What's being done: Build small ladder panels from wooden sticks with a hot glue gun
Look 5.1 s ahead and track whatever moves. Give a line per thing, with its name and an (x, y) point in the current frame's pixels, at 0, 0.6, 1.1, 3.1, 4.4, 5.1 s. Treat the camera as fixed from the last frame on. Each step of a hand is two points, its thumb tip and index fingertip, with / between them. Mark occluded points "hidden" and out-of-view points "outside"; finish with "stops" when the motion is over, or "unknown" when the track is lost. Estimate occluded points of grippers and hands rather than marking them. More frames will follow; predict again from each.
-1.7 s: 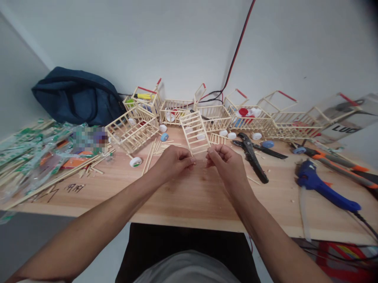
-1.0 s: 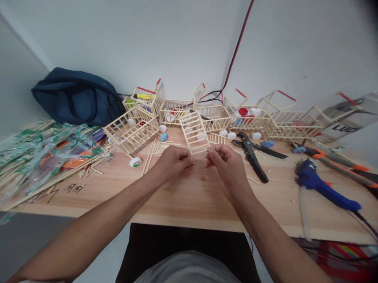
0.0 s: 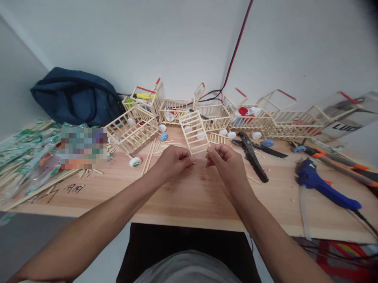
wooden stick ladder panel: (194, 133) (195, 132) (194, 130) (194, 126) stops
blue hot glue gun: (319, 183) (319, 183) (319, 183) hidden (239, 160) (238, 160)
left hand: (196, 160)/(190, 170) (196, 159)/(192, 168) (197, 156)/(193, 165) (192, 153)/(188, 162) stops

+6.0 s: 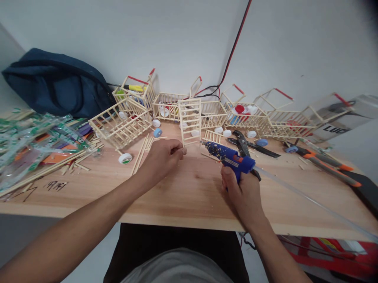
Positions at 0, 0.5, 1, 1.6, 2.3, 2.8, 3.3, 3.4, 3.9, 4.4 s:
blue hot glue gun: (233, 160) (232, 160) (234, 160) (218, 176) (320, 144) (318, 184) (326, 191) stops
left hand: (183, 151)/(180, 161) (183, 152)/(181, 161) (183, 151)/(181, 161) (185, 148)/(181, 159) (184, 149)/(180, 160) (187, 149)/(183, 160) (190, 149)/(186, 160) (190, 150)/(186, 161) (191, 150)/(187, 161) (193, 152)/(188, 162)
right hand: (224, 167)/(226, 185) (224, 167)/(226, 185) (226, 169)/(224, 183) (219, 184)/(213, 172) (279, 161)/(289, 144) (304, 190)/(315, 184) unknown

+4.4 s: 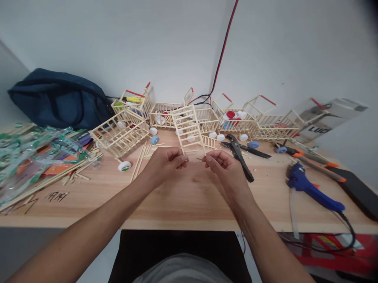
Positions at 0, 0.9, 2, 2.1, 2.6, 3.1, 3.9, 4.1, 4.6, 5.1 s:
wooden stick ladder panel: (187, 128) (187, 129) (184, 135) (182, 135) (183, 136) (181, 139) (180, 138) (180, 138) (181, 142) (181, 139)
left hand: (188, 157)/(185, 167) (189, 158)/(188, 166) (191, 153)/(186, 157) (192, 153)/(188, 156) (191, 155)/(187, 152) (192, 159)/(187, 154) stops

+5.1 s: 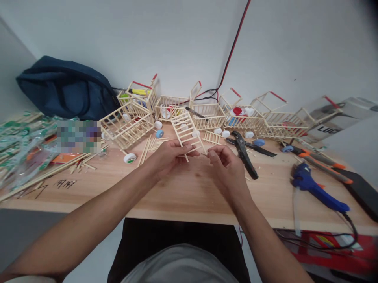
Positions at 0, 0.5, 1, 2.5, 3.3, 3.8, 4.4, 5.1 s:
wooden stick ladder panel: (187, 133) (190, 134) (196, 133) (198, 131) stops
left hand: (197, 147)/(194, 149) (200, 150)/(196, 151) (189, 140)/(191, 149) (182, 140)/(180, 151) (182, 131)/(173, 147) (180, 131)/(174, 138) (170, 130)/(165, 125) (167, 123)/(167, 137)
right hand: (210, 152)/(210, 153) (207, 157)/(208, 160) stops

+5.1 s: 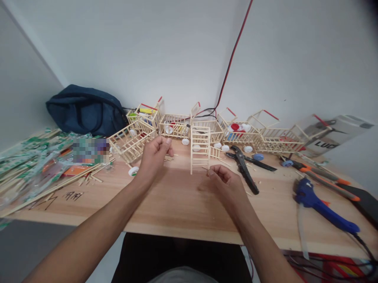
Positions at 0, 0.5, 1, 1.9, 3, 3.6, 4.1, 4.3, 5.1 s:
wooden stick ladder panel: (200, 148) (200, 148) (203, 146) (197, 150) (192, 153) (190, 152) (185, 144) (185, 144) (192, 157)
left hand: (171, 140)/(170, 152) (179, 146)/(180, 153) (190, 160)/(186, 165) (186, 157)/(187, 156) (189, 156)/(185, 160) (188, 155)/(183, 159) (183, 150)/(179, 152) (183, 150)/(179, 152) (189, 160)/(183, 163)
right hand: (208, 171)/(209, 175) (209, 171)/(210, 175) (210, 170)/(211, 174) (207, 173)/(208, 176) (205, 175)/(206, 178) (215, 167)/(206, 174) (215, 166)/(217, 186) (215, 168)/(211, 179) (237, 162)/(223, 168)

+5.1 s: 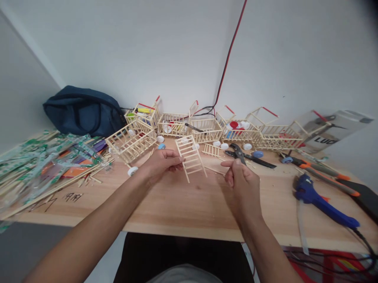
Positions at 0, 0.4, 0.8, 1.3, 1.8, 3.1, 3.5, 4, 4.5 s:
wooden stick ladder panel: (190, 156) (190, 162) (189, 164) (188, 165) (188, 165) (188, 166) (188, 167) (190, 161) (188, 149)
thin wooden stick: (214, 171) (214, 171) (214, 171) (217, 172) (209, 179) (181, 189) (183, 190) (211, 171) (200, 174)
left hand: (187, 159)/(182, 162) (188, 164)/(181, 166) (184, 165)/(181, 167) (185, 165)/(180, 168) (189, 167)/(181, 168) (182, 168)/(179, 172) (183, 168)/(180, 171) (186, 162)/(180, 166) (187, 154)/(183, 159)
right hand: (236, 159)/(222, 166) (240, 159)/(230, 153) (226, 172)/(223, 169) (230, 175)/(227, 177) (220, 178)/(218, 181) (196, 186)/(196, 190) (199, 186)/(199, 189) (223, 175)/(221, 177) (209, 172)/(204, 174)

